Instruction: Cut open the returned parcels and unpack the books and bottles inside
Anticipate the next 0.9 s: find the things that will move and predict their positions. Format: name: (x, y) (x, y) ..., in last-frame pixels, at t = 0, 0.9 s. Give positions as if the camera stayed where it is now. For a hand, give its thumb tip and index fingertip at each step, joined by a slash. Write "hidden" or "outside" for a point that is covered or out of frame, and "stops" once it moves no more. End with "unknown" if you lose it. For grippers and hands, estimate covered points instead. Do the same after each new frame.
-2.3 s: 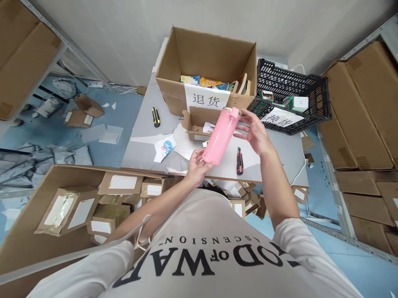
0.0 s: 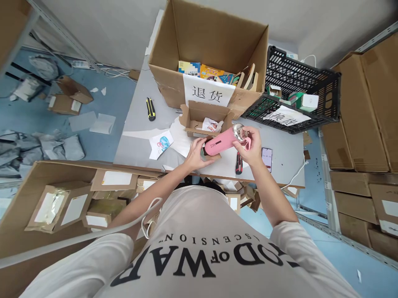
pink bottle: (224, 140) (207, 147)
right hand: (233, 144)/(243, 130) (209, 161)/(206, 146)

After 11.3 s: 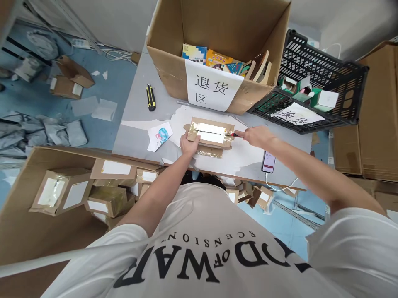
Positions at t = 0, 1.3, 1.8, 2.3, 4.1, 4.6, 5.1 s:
red and black utility knife: (240, 135) hidden (245, 162) stops
white wrapper with blue print: (160, 136) (160, 136) (159, 129) hidden (214, 158) hidden hidden
left hand: (199, 136)/(190, 135) (179, 137)/(176, 132) (166, 137)/(164, 132) (184, 134)/(191, 136) (210, 162)/(212, 152) (243, 218)/(247, 206) (228, 186)/(234, 170)

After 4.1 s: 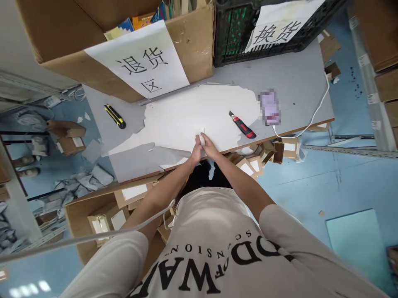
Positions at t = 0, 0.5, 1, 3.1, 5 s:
left hand: (204, 145)/(201, 134) (263, 184)/(264, 169) (228, 162)/(227, 142) unknown
right hand: (197, 143)/(197, 138) (264, 181)/(271, 171) (238, 153)/(242, 138) unknown

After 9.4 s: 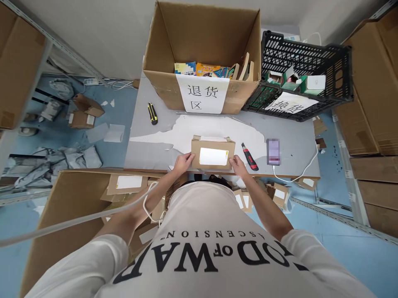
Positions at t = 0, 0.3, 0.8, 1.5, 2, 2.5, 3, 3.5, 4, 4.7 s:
red and black utility knife: (249, 157) (249, 157) (249, 157) (249, 157) (249, 157) (248, 156) (245, 136) (210, 147) (211, 148) (243, 153)
left hand: (194, 156)/(194, 159) (196, 149)/(194, 158) (195, 162)/(195, 156) (195, 153)/(193, 160) (201, 156)/(197, 155) (199, 153)/(195, 150) (207, 169)/(211, 158) (206, 166)/(210, 157) stops
right hand: (229, 160)/(231, 162) (229, 154)/(231, 159) (231, 162)/(231, 158) (232, 154)/(233, 156) (230, 151)/(231, 156) (241, 154)/(242, 154) (247, 146)/(246, 135) (217, 150)/(205, 147) (217, 151)/(204, 147) (248, 157)/(235, 151)

